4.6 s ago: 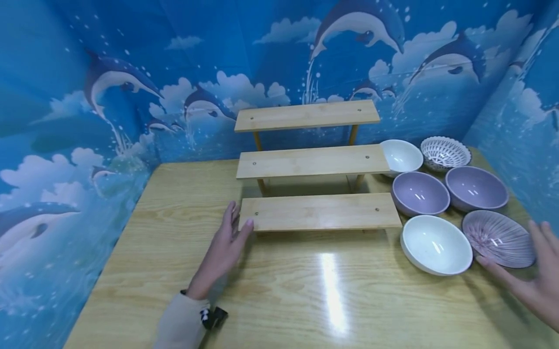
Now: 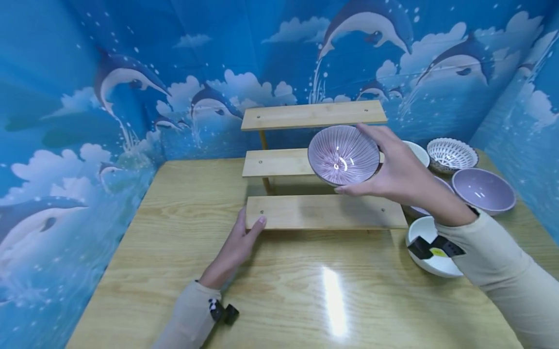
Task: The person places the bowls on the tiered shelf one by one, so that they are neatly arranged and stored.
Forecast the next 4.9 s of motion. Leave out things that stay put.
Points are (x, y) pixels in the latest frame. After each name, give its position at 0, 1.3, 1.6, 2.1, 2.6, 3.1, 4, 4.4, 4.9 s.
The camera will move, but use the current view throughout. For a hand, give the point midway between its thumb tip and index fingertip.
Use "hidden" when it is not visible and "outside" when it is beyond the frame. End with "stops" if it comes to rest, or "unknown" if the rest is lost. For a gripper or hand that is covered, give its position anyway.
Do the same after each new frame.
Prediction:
purple striped bowl: (343, 156) (284, 117) (281, 114) (282, 107) (281, 102) stops
right hand: (348, 157) (290, 115) (287, 111) (287, 104) (285, 98) (283, 95) (293, 96) (308, 101) (345, 117)

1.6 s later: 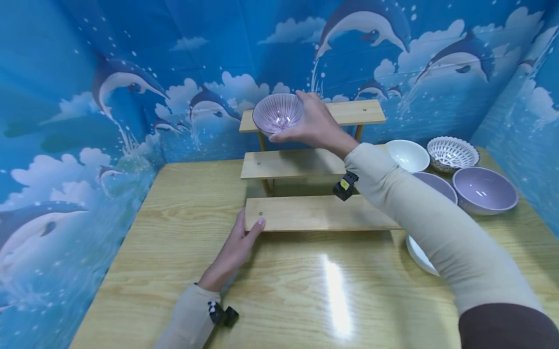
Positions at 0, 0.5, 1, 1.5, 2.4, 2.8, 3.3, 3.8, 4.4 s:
purple striped bowl: (278, 115) (279, 108) (278, 103) stops
right hand: (284, 112) (284, 105) (282, 99) (279, 96) (289, 97) (305, 102) (342, 117) (392, 147) (443, 188)

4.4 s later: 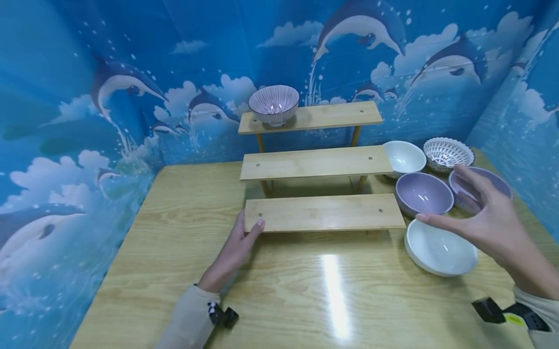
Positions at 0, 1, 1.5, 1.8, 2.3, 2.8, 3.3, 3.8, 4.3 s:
large white bowl: (440, 248) (440, 248) (447, 246) (447, 246) (448, 248) (458, 246) (460, 236) (447, 212) (435, 190)
right hand: (439, 187) (450, 237) (448, 246) (448, 245) (450, 246) (458, 244) (460, 234) (448, 211) (435, 187)

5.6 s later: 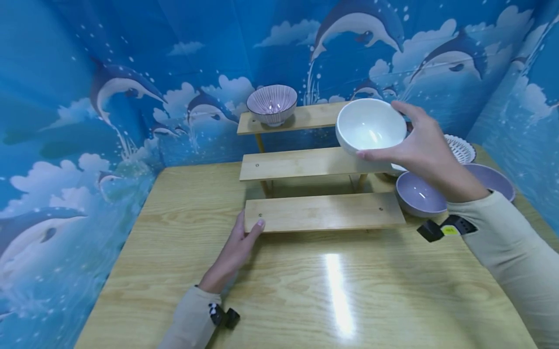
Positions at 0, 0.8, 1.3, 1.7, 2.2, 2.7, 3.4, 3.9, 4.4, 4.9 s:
large white bowl: (371, 129) (357, 109) (351, 103) (344, 99) stops
right hand: (376, 125) (359, 103) (354, 95) (348, 92) (348, 89) (349, 86) (347, 86) (354, 87) (378, 94) (413, 112)

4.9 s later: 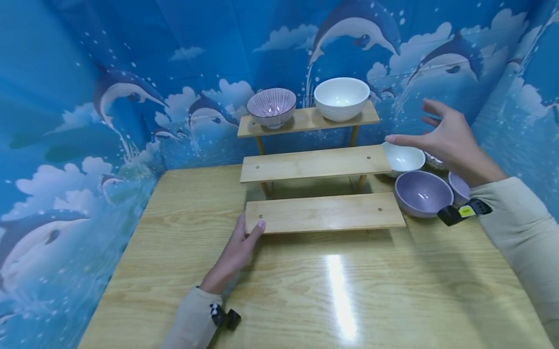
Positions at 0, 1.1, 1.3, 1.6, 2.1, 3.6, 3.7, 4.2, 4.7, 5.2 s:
plain purple bowl: (459, 187) (459, 187) (459, 187) (459, 187) (459, 187) (480, 186) (482, 186) (488, 181) (489, 173) (468, 165)
right hand: (409, 114) (482, 163) (490, 170) (498, 178) (497, 185) (485, 188) (487, 188) (495, 183) (495, 176) (473, 166)

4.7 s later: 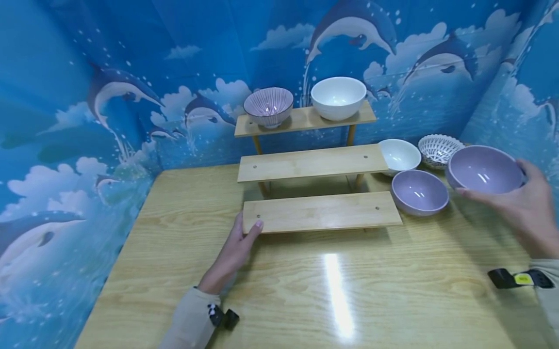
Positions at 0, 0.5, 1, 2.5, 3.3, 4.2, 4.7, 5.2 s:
plain purple bowl: (485, 172) (465, 164) (432, 162) (327, 163) (298, 166) (279, 157) (276, 152) (273, 150)
right hand: (489, 174) (468, 165) (438, 162) (332, 163) (303, 164) (283, 155) (277, 150) (276, 147)

